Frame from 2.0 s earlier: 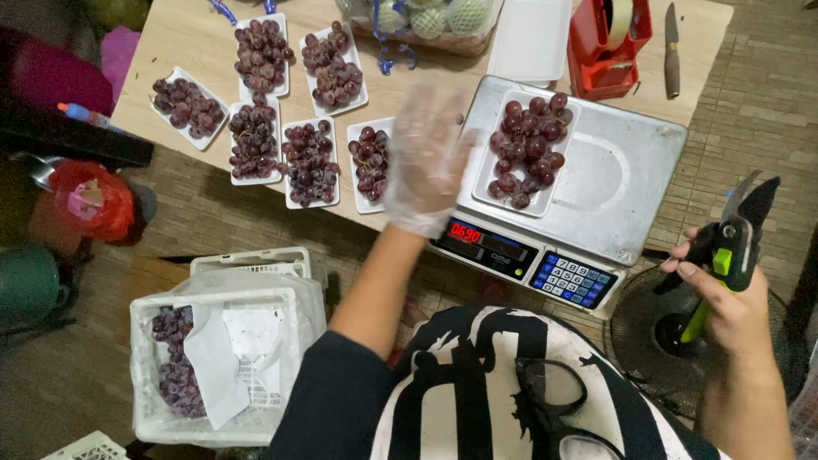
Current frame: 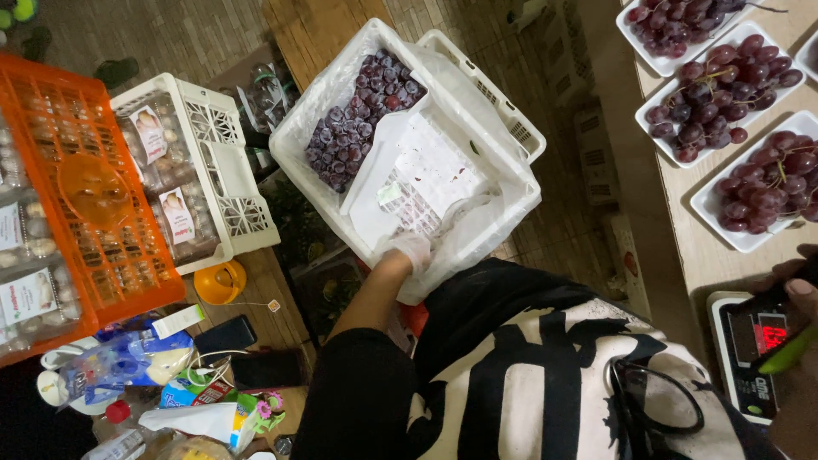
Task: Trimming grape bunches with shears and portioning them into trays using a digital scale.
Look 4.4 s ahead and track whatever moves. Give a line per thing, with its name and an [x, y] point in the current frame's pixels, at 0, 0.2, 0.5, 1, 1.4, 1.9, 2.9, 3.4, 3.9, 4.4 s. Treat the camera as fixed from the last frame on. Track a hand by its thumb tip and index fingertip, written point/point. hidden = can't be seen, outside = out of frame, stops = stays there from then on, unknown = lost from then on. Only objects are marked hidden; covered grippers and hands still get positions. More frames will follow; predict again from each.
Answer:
black and green pruning shears: [792, 326] [796, 330] [802, 333] outside [746, 316] outside outside outside outside outside
left hand: [427, 257]/[424, 255] [419, 242]/[412, 239] [459, 219]/[469, 209] [461, 191]/[454, 173] [481, 242]/[486, 219] [576, 226]/[540, 213] outside outside [706, 197]/[701, 175] [685, 203]/[702, 179]
right hand: [789, 288]/[803, 252] [798, 289]/[801, 252] [791, 293]/[800, 261] [803, 311]/[794, 300] [716, 343]/[737, 307] outside outside outside outside outside

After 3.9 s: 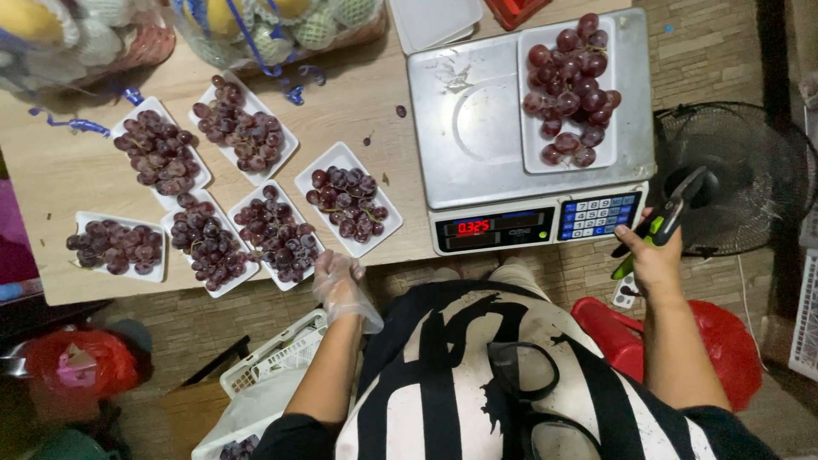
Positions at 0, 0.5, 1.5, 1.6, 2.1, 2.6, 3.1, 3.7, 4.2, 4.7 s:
black and green pruning shears: [665, 224] [644, 221] [706, 227] [730, 239] [738, 236] [720, 220] [696, 223] [698, 224] [695, 220] [700, 228]
white tray of dark red grapes: [348, 199] [347, 199] [461, 126] stops
left hand: [342, 256]/[328, 250] [357, 247]/[340, 233] [430, 191]/[419, 155] [434, 188]/[418, 163] [384, 197]/[377, 182] [379, 200]/[376, 184] [482, 168]/[464, 141] [457, 180]/[429, 158] [434, 108]/[407, 96] [489, 140]/[462, 81]
right hand: [618, 226]/[644, 211] [597, 215]/[627, 202] [641, 234]/[665, 210] [665, 240]/[693, 218] [679, 231]/[707, 211] [663, 222]/[688, 201] [644, 227]/[665, 206] [644, 229]/[666, 207] [641, 229]/[663, 207] [645, 237]/[667, 215]

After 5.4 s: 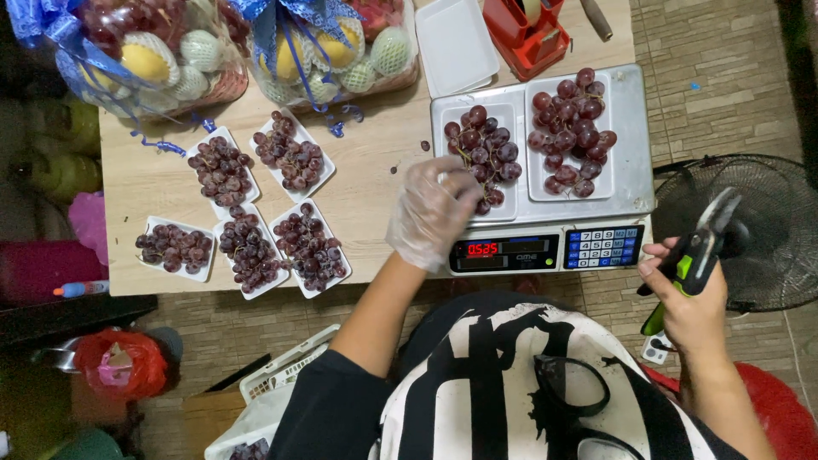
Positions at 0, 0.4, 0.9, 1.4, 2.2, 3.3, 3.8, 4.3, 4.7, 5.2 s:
black and green pruning shears: [698, 259] [620, 265] [609, 266] [591, 263] [543, 248] [623, 240] [597, 243] [545, 256] [527, 212] [520, 215]
small sprig of grapes: hidden hidden hidden [475, 212] [489, 244] [401, 246] [458, 224] [476, 217] [477, 176] [469, 174]
left hand: [477, 181]/[467, 164] [499, 221]/[484, 205] [484, 210]/[471, 208] [480, 222]/[471, 205] [478, 229]/[484, 227] [394, 248]/[393, 246] [450, 231]/[449, 231] [485, 213]/[485, 181] [488, 183]/[494, 137] [475, 184]/[480, 149]
right hand: [644, 269]/[666, 246] [590, 288]/[604, 258] [584, 292]/[600, 255] [573, 289]/[584, 253] [542, 278]/[544, 242] [603, 274]/[600, 253] [579, 276]/[577, 254] [531, 284]/[534, 260] [513, 245]/[523, 235] [510, 244]/[525, 246]

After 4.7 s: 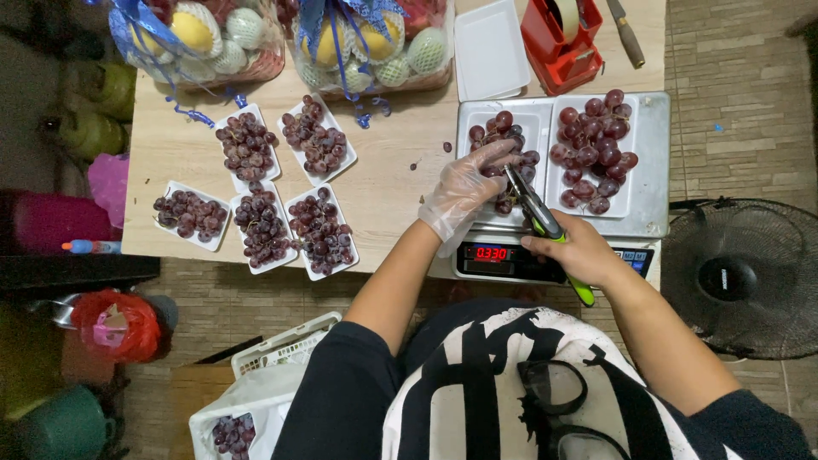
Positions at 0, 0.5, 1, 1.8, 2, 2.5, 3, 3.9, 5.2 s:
black and green pruning shears: [539, 217] [533, 219] [673, 235] [692, 242] [693, 255] [594, 241] [521, 215] [702, 243] [662, 279]
white tray of dark red grapes: [502, 161] [502, 161] [502, 161] [502, 161] [502, 161] [499, 165] [469, 181] [401, 186] [404, 162]
left hand: [506, 183]/[518, 139] [492, 183]/[501, 151] [429, 183]/[436, 154] [564, 199]/[574, 184] [596, 176]/[597, 148] [457, 194]/[457, 183] [435, 212]/[434, 196] [371, 221]/[373, 204] [550, 169]/[542, 151]
right hand: [522, 246]/[533, 239] [519, 244]/[534, 249] [647, 249]/[637, 239] [664, 258]/[654, 249] [669, 271]/[657, 258] [570, 269]/[573, 238] [503, 247]/[500, 219] [657, 257]/[658, 221] [626, 276]/[649, 267]

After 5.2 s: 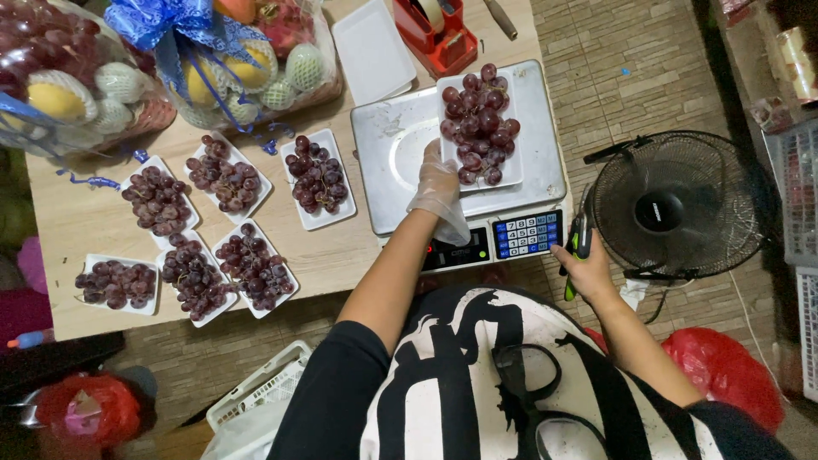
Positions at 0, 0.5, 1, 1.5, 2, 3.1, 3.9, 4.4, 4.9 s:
black and green pruning shears: [579, 239] [579, 237] [602, 245] [582, 242] [581, 242] [650, 227] [635, 230] [604, 225] [624, 222]
white tray of large red grapes: [479, 129] [466, 123] [439, 147] [433, 140] [434, 143] [427, 163] [427, 163] [448, 158] [476, 149]
left hand: [453, 159]/[443, 143] [439, 163]/[423, 143] [419, 178]/[404, 158] [409, 177]/[397, 157] [411, 178]/[400, 159] [316, 210]/[314, 198] [381, 215]/[379, 197] [423, 200]/[417, 170] [315, 251]/[317, 236]
right hand: [547, 244]/[567, 230] [545, 246]/[566, 236] [567, 250]/[588, 235] [549, 254]/[572, 241] [551, 250]/[575, 238] [612, 227]/[637, 214] [597, 231]/[618, 218] [570, 235]/[585, 218] [589, 227]/[606, 214]

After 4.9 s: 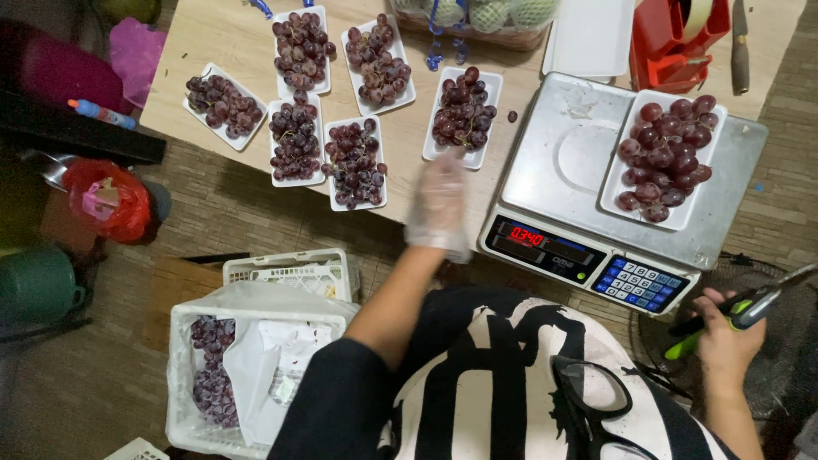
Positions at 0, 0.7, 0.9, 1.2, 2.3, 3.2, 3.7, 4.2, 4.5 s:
black and green pruning shears: [745, 310] [693, 323] [696, 324] [695, 322] [732, 357] [736, 346] stops
white tray of small purple grapes: [355, 164] [357, 165] [358, 173] [360, 189] [555, 160] [567, 156] stops
single loose red grape: hidden hidden hidden hidden [604, 170] [604, 170] [604, 170] [622, 158] [634, 151]
left hand: [460, 167]/[463, 155] [337, 205]/[337, 200] [353, 216]/[341, 202] [352, 226]/[348, 206] [521, 212]/[501, 161] [439, 155]/[434, 132] [505, 156]/[519, 136] [593, 160]/[618, 144] [581, 146]/[637, 142]
right hand: [702, 296]/[730, 294] [658, 309]/[689, 302] [659, 308]/[688, 303] [657, 310]/[687, 302] [696, 334]/[729, 334] [701, 328]/[733, 325] [697, 326]/[729, 323] [684, 326]/[714, 316] [684, 331]/[714, 321]

